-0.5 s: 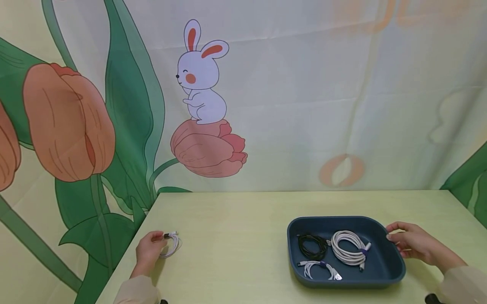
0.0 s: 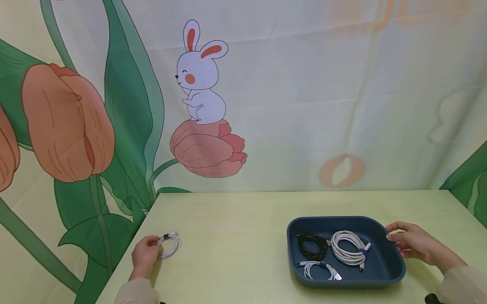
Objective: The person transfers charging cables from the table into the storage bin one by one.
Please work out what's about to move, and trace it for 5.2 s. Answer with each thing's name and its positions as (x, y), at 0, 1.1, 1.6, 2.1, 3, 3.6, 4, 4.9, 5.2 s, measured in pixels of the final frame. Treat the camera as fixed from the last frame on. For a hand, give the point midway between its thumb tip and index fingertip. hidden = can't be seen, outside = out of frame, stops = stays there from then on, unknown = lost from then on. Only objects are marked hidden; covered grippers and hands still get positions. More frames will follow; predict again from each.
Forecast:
coiled white cable with black tie: (167, 245) (167, 248) (169, 249) (172, 250) (180, 246) (186, 243) (190, 241) (201, 236) (205, 236)
left hand: (163, 232) (164, 235) (165, 235) (168, 235) (177, 231) (182, 227) (186, 225) (196, 221) (200, 221)

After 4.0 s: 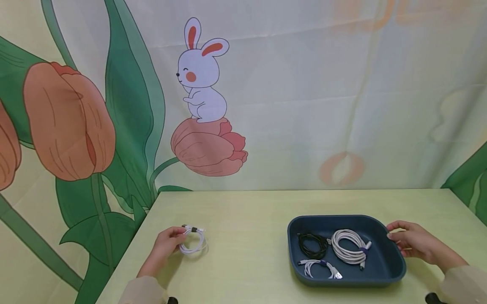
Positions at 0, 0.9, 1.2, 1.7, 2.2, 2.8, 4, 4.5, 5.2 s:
coiled white cable with black tie: (192, 240) (203, 235) (206, 235) (213, 234) (217, 235) (223, 236) (243, 236) (251, 237) (262, 237)
left hand: (187, 224) (198, 220) (201, 219) (207, 219) (211, 219) (216, 219) (233, 218) (241, 219) (251, 220)

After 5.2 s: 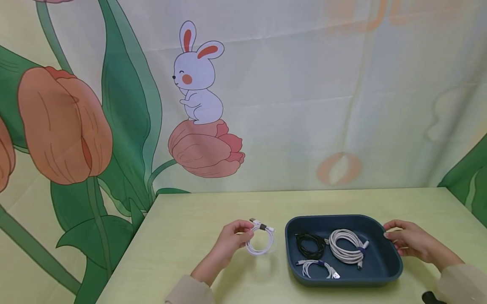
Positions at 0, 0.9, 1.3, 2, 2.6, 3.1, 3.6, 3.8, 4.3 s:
coiled white cable with black tie: (259, 239) (281, 242) (287, 244) (302, 248) (314, 251) (322, 255) (331, 258) (334, 259) (339, 262)
left hand: (248, 221) (265, 223) (270, 225) (282, 228) (294, 231) (301, 234) (309, 238) (312, 239) (315, 243)

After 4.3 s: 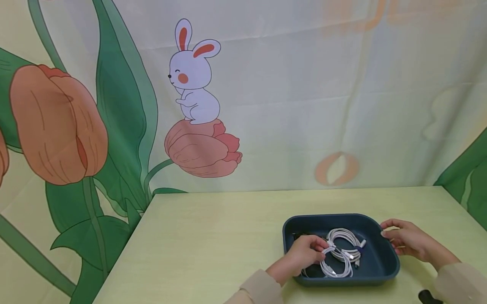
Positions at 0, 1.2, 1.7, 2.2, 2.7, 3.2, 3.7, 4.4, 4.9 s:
coiled white cable with black tie: (336, 261) (341, 265) (344, 265) stops
left hand: (312, 242) (316, 246) (317, 248) (318, 249) (319, 249) (320, 248) (319, 247) (318, 249) (320, 240)

